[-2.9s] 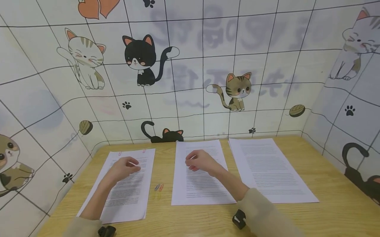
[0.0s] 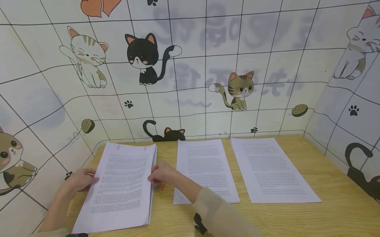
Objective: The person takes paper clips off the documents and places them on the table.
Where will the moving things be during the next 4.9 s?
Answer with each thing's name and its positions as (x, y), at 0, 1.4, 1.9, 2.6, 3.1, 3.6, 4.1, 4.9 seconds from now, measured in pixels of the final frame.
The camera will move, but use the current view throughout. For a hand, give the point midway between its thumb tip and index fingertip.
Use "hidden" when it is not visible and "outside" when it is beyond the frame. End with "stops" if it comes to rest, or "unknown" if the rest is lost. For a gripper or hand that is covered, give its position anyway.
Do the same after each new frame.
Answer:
stack of printed white documents: (122, 182) (132, 167) (152, 163) (181, 163) (197, 164) (206, 164) (209, 168) (210, 173)
pink paper clip: (118, 147) (119, 121) (135, 120) (158, 120) (174, 122) (185, 123) (185, 126) (182, 135)
pink paper clip: (145, 148) (153, 121) (167, 117) (190, 114) (208, 117) (219, 119) (221, 122) (218, 128)
left hand: (100, 176) (108, 160) (129, 159) (156, 162) (172, 163) (181, 164) (180, 152) (182, 133)
right hand: (151, 179) (164, 164) (183, 159) (208, 153) (223, 154) (231, 155) stops

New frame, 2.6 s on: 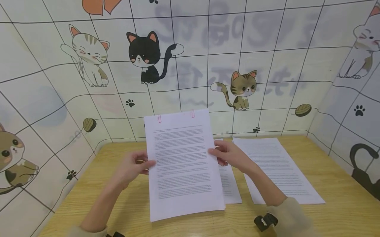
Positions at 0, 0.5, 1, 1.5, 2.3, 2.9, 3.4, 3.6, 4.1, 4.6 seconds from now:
stack of printed white documents: (183, 163) (199, 164) (208, 164) (211, 168) (212, 173) (211, 174) (211, 174) (211, 174) (213, 173) (215, 172)
pink paper clip: (160, 119) (176, 121) (186, 122) (187, 126) (184, 135) (183, 138) (184, 137) (183, 135) (173, 131) (172, 137)
pink paper clip: (192, 114) (210, 116) (222, 119) (224, 122) (221, 128) (219, 129) (219, 127) (219, 126) (220, 127) (222, 125)
left hand: (158, 161) (173, 163) (183, 164) (181, 152) (184, 132) (185, 136) (184, 133) (183, 132) (173, 128) (173, 132)
right hand: (210, 153) (225, 154) (234, 155) (235, 156) (234, 158) (234, 158) (234, 158) (234, 157) (237, 157) (238, 156)

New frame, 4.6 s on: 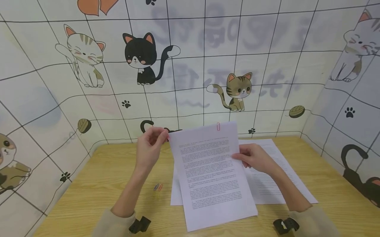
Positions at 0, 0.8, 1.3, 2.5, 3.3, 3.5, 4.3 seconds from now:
pink paper clip: (168, 138) (163, 161) (159, 171) (153, 184) stops
left hand: (169, 133) (166, 158) (161, 168) (155, 182) (155, 171) (157, 166) (166, 148)

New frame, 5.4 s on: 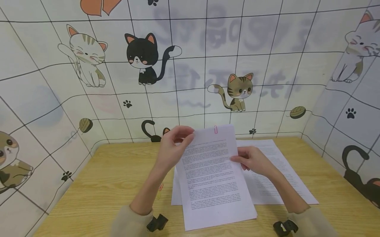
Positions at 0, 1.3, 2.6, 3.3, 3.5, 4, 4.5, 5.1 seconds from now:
pink paper clip: (216, 130) (216, 131) (209, 128) (192, 139) (189, 142) (181, 150) (169, 162) (156, 175)
left hand: (196, 134) (217, 128) (210, 124) (194, 136) (191, 139) (183, 147) (171, 158) (158, 171)

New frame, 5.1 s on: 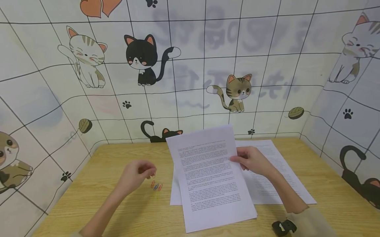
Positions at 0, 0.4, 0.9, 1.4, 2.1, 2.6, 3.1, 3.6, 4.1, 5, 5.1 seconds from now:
stack of printed white documents: (210, 174) (210, 174) (210, 175) (210, 175) (209, 175) (209, 174) (209, 171) (210, 164) (209, 160) (187, 153) (183, 152)
pink paper clip: (154, 175) (151, 182) (151, 189) (150, 191) stops
left hand: (157, 171) (153, 181) (152, 189) (153, 190) (157, 180) (167, 162) (179, 154) (185, 159) (183, 162) (161, 153) (157, 151)
right hand: (232, 159) (232, 159) (232, 159) (232, 159) (232, 160) (232, 159) (232, 157) (234, 153) (235, 149) (218, 159) (214, 159)

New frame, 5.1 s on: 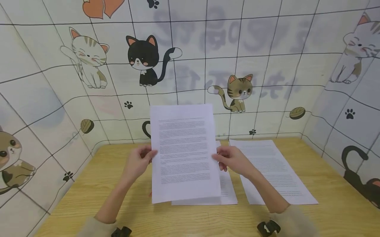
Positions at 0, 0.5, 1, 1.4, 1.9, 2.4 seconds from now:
stack of printed white documents: (185, 152) (167, 150) (150, 153) (137, 156) (125, 166) (120, 176)
left hand: (159, 152) (142, 148) (127, 148) (115, 150) (106, 157) (100, 165)
right hand: (216, 159) (197, 156) (178, 156) (165, 160) (153, 169) (148, 176)

